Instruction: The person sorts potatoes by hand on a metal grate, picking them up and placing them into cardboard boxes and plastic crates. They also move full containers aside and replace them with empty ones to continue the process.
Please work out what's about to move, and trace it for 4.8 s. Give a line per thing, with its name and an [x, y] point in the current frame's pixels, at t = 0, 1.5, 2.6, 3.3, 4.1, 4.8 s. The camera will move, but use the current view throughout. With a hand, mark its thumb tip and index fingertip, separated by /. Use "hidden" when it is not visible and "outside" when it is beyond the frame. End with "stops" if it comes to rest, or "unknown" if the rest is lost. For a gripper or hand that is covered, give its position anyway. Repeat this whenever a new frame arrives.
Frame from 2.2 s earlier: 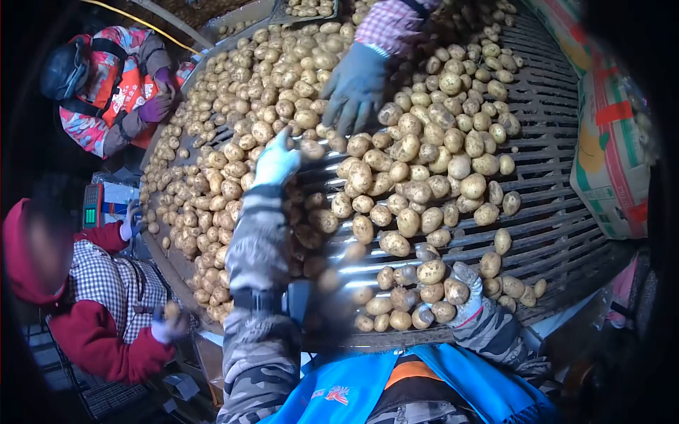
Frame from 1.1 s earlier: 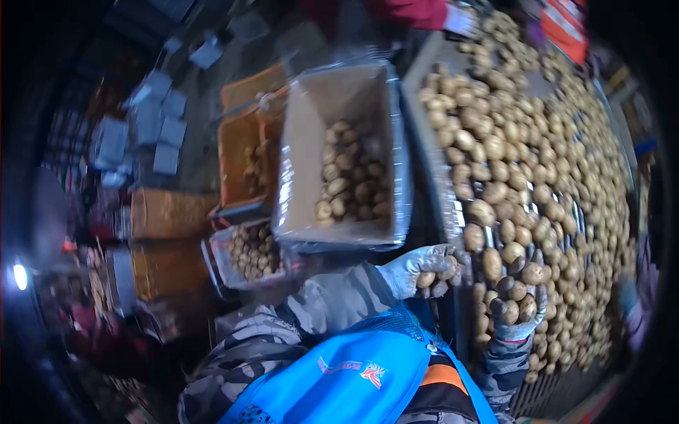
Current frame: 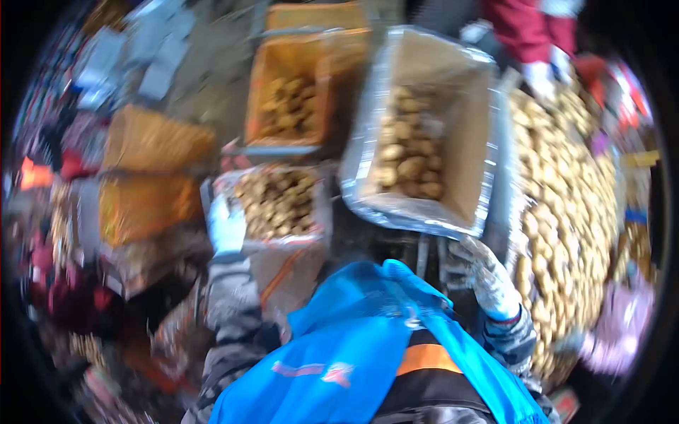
large round brown potato: hidden [513, 232] [513, 232] [513, 232] [528, 224] [536, 266]
left hand: [233, 199]/[229, 187] [539, 171]/[553, 162] [438, 160]/[436, 143] [425, 106]/[415, 80] [542, 238]/[547, 222] [557, 253]/[554, 260]
right hand: [479, 272]/[463, 240] [544, 291]/[548, 284] [519, 225]/[532, 204] [547, 298]/[547, 288] [532, 314]/[542, 309] [545, 276]/[567, 263]

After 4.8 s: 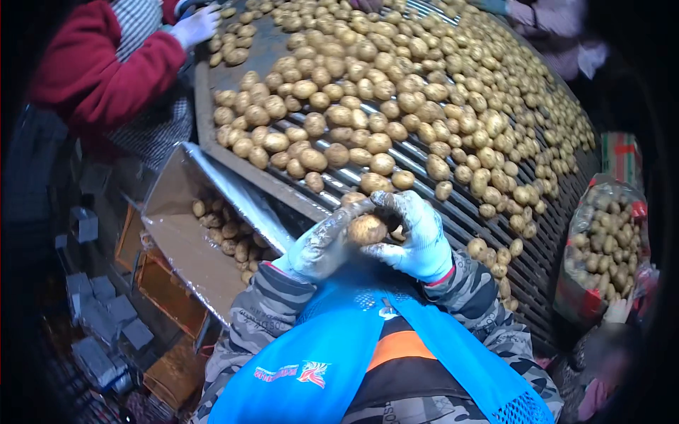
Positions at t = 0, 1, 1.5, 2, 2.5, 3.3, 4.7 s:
large round brown potato: [366, 230] [348, 198] [288, 257] [207, 382] [330, 402] hidden hidden
left hand: [343, 220]/[374, 202] [357, 217]/[352, 170] [281, 278]/[277, 239] [201, 377]/[193, 370] [313, 421]/[310, 420] [406, 285]/[436, 263] [384, 230]/[391, 203]
right hand: [368, 247]/[375, 199] [457, 232]/[487, 200] [368, 249]/[355, 211] [319, 273]/[293, 246] [262, 302]/[238, 285] [470, 276]/[498, 249] [502, 166]/[500, 167]

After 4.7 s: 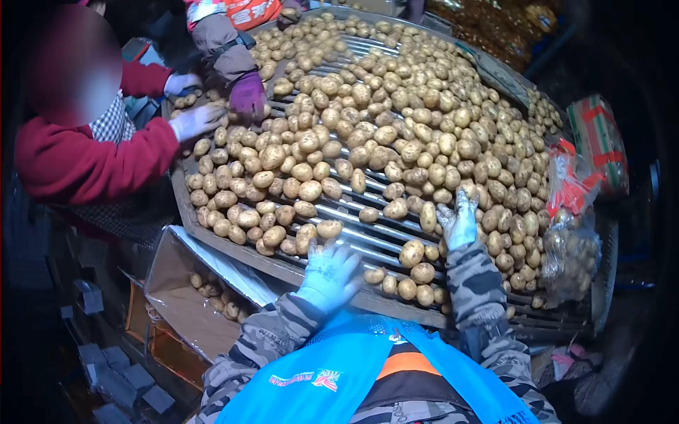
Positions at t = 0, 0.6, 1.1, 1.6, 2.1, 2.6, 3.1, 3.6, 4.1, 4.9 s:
handful of small dark potatoes: hidden hidden hidden hidden hidden hidden hidden hidden [470, 220] [472, 261]
left hand: [359, 282]/[360, 256] [367, 174]/[375, 158] [322, 142]/[324, 118] [341, 262]/[347, 241] [388, 277]/[392, 257] [395, 285]/[408, 254] [363, 214]/[374, 190] [444, 139]/[457, 130] [430, 122]/[429, 116] [440, 147]/[453, 131]
right hand: [463, 191]/[463, 189] [428, 110]/[422, 112] [372, 81]/[394, 90] [377, 195]/[390, 173] [407, 266]/[421, 236] [407, 266]/[412, 237] [386, 231]/[386, 206] [418, 157]/[419, 154] [470, 219]/[461, 211] [477, 263]/[466, 249]

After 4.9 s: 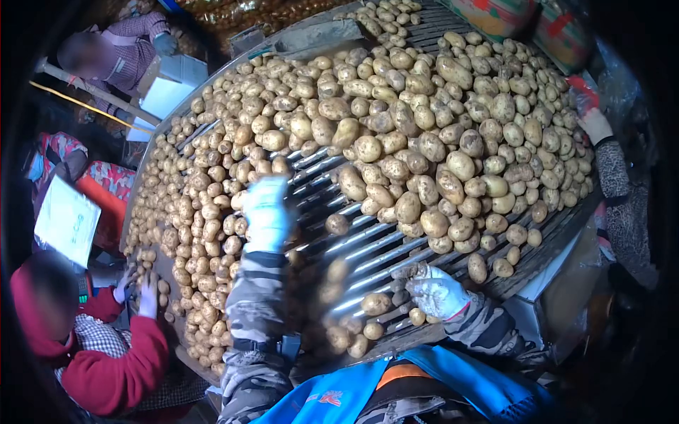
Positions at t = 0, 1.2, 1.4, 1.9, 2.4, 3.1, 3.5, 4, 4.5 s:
handful of small dark potatoes: [406, 284] [402, 280] [393, 280] [395, 297] [388, 286] [413, 278] [418, 280] [409, 281] [412, 288]
left hand: [292, 200]/[288, 174] [250, 175]/[242, 163] [297, 195]/[275, 176] [287, 219]/[285, 204] [284, 203]/[271, 192] [239, 167]/[238, 161] [190, 181]/[183, 171] [236, 177]/[233, 175] [297, 181]/[298, 173]
right hand: [412, 284]/[393, 274] [414, 260]/[396, 259] [404, 273]/[386, 262] [394, 278]/[374, 276] [403, 266]/[378, 263] [432, 262]/[415, 271] [437, 262]/[423, 266] [423, 257]/[405, 265] [424, 262]/[406, 269]

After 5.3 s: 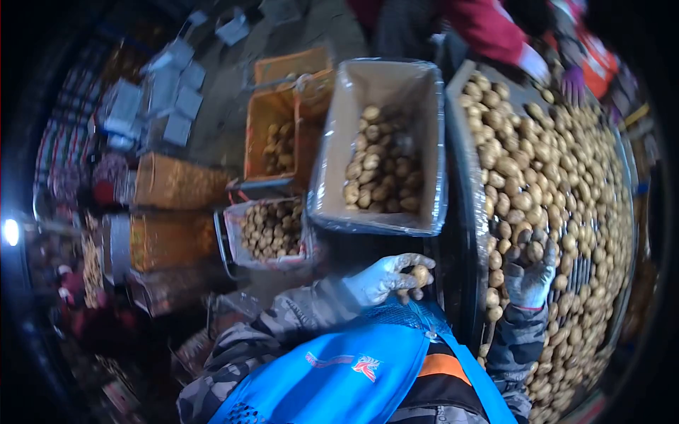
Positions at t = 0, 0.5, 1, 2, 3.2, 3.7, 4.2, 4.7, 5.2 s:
small yellow potato: [420, 276] [300, 248] hidden hidden hidden hidden hidden hidden hidden
left hand: [418, 281]/[430, 264] [298, 282]/[307, 265] [294, 276]/[309, 259] [279, 232]/[274, 217] [500, 229]/[518, 200] [516, 153]/[532, 145] [490, 232]/[512, 221] [503, 252]/[525, 244] [495, 295]/[510, 297]
right hand: [544, 249]/[530, 232] [287, 221]/[287, 242] [302, 281]/[286, 251] [364, 284]/[378, 246] [537, 262]/[549, 253] [524, 181]/[523, 179] [519, 252]/[531, 231] [520, 271]/[539, 251] [495, 320]/[518, 316]

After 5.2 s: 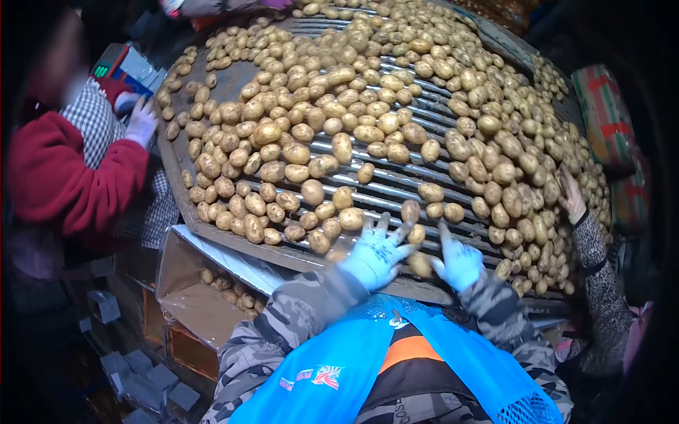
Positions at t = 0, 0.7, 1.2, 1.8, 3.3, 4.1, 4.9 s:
left hand: [401, 267]/[413, 247] [433, 259]/[447, 236] [423, 163]/[432, 144] [419, 237]/[431, 206] [452, 227]/[470, 200] [504, 285]/[519, 280] [498, 296]/[521, 285]
right hand: [433, 262]/[445, 227] [484, 212]/[513, 184] [425, 125]/[431, 108] [448, 255]/[454, 223] [509, 269]/[516, 255] [556, 276]/[563, 278] [574, 279]/[584, 278]

